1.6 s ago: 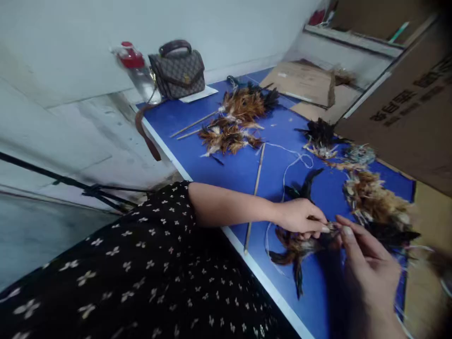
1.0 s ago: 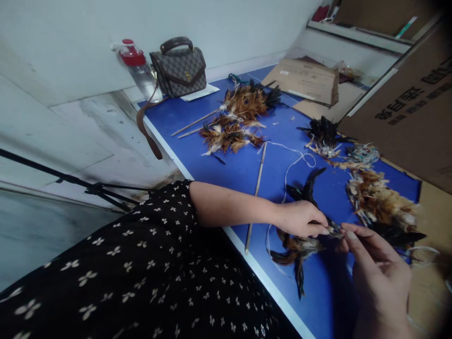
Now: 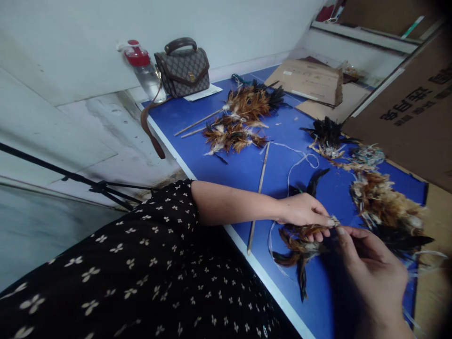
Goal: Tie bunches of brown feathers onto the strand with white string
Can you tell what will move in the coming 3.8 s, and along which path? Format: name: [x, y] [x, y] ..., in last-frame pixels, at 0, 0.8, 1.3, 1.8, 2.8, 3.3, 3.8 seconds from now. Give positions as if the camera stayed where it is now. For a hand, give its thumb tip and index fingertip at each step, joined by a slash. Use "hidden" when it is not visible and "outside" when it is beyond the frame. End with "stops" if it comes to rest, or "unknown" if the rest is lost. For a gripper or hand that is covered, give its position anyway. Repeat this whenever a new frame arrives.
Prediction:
bunch of brown and black feathers: [314, 228] [315, 231] [309, 214] [314, 221] [316, 231] [313, 232] [311, 229]
left hand: [347, 235]/[332, 232] [347, 246]/[329, 238] [337, 213]/[324, 217] [349, 218]/[334, 220] [355, 232]/[333, 230] [348, 242]/[335, 237] [347, 239]/[330, 234]
right hand: [336, 232]/[339, 229] [347, 232]/[352, 231] [384, 235]/[386, 235] [344, 232]/[350, 231] unknown

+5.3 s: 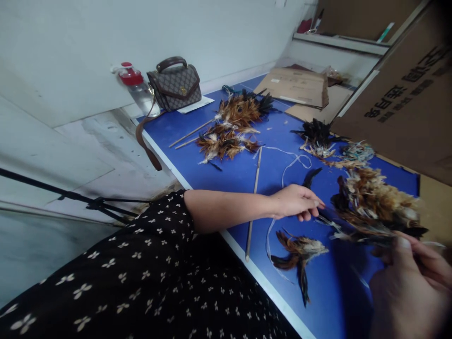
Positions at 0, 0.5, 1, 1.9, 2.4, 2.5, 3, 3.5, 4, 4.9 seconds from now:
bunch of brown and black feathers: [364, 226] [358, 222] [325, 225] [314, 228] [316, 221] [316, 220] [316, 220] [308, 207] [307, 231] [304, 233]
left hand: [321, 206]/[323, 210] [332, 197]/[319, 201] [327, 193]/[328, 193] [349, 235]/[331, 233] [345, 229]/[328, 228] [347, 225]/[327, 227] [344, 228]/[327, 228] [336, 202]/[326, 205] [350, 244]/[330, 237] [350, 250]/[326, 243]
right hand: [389, 236]/[395, 231] [388, 236]/[393, 234] [352, 230]/[352, 228] [340, 228]/[342, 218] [336, 228]/[341, 225] [337, 228]/[340, 226] [332, 228]/[338, 225] [321, 236]/[322, 231] [336, 231]/[342, 218] [331, 235]/[332, 234]

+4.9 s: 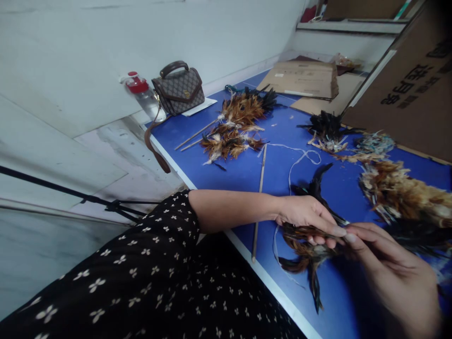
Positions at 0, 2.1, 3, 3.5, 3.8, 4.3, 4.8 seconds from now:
bunch of brown and black feathers: [314, 234] [347, 213] [330, 251] [322, 251] [317, 236] [326, 241] [331, 239]
left hand: [367, 254]/[339, 245] [419, 220]/[390, 214] [395, 263]/[357, 252] [378, 265]/[344, 252] [344, 235]/[328, 235] [346, 226]/[341, 229] [360, 228]/[350, 231]
right hand: [345, 237]/[347, 235] [391, 229]/[386, 224] [377, 257]/[370, 232] unknown

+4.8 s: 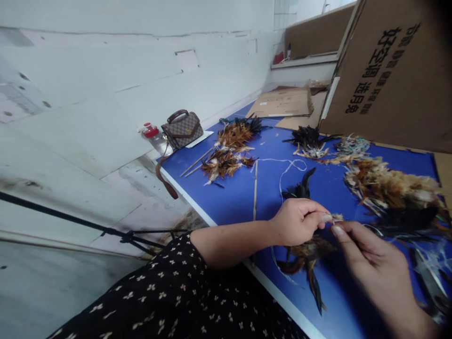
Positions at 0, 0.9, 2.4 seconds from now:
bunch of brown and black feathers: [314, 232] [309, 223] [314, 232]
left hand: [333, 216]/[330, 223] [333, 209]/[332, 211] [344, 231]/[334, 226]
right hand: [336, 232]/[332, 231] [335, 232]/[336, 226] [337, 222]/[343, 218]

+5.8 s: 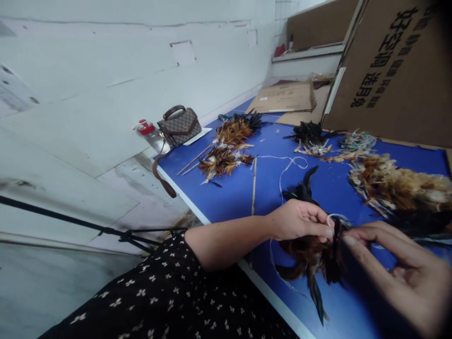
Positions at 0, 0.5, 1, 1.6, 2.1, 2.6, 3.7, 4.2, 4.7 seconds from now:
bunch of brown and black feathers: [326, 250] [325, 252] [329, 258] [324, 249] [315, 247] [316, 246] [332, 244] [334, 258] [326, 244]
left hand: [344, 245]/[332, 232] [342, 248]/[329, 230] [346, 252]/[333, 232] [336, 243]/[323, 226] [343, 252]/[323, 231] [336, 232]/[326, 229] [341, 232]/[319, 223] [348, 242]/[328, 227] [335, 217]/[320, 210]
right hand: [345, 245]/[348, 238] [342, 240]/[345, 238] [340, 241]/[340, 239] [338, 246]/[338, 238] [338, 236]/[340, 225] [337, 236]/[341, 226] [340, 238]/[344, 231] [335, 239]/[348, 252] [340, 250]/[346, 257]

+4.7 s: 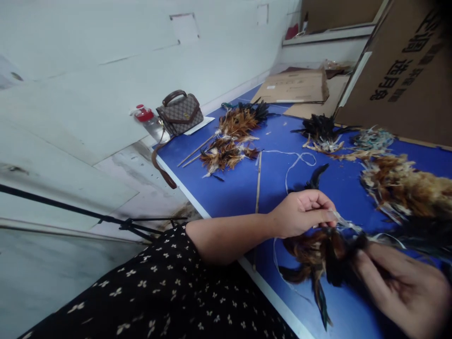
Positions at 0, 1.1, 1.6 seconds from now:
bunch of brown and black feathers: [338, 250] [336, 268] [330, 258]
left hand: [354, 225]/[333, 214] [366, 249]/[339, 231] [360, 236]/[337, 222]
right hand: [351, 258]/[357, 265] [346, 240]/[356, 259] [342, 247]/[347, 226]

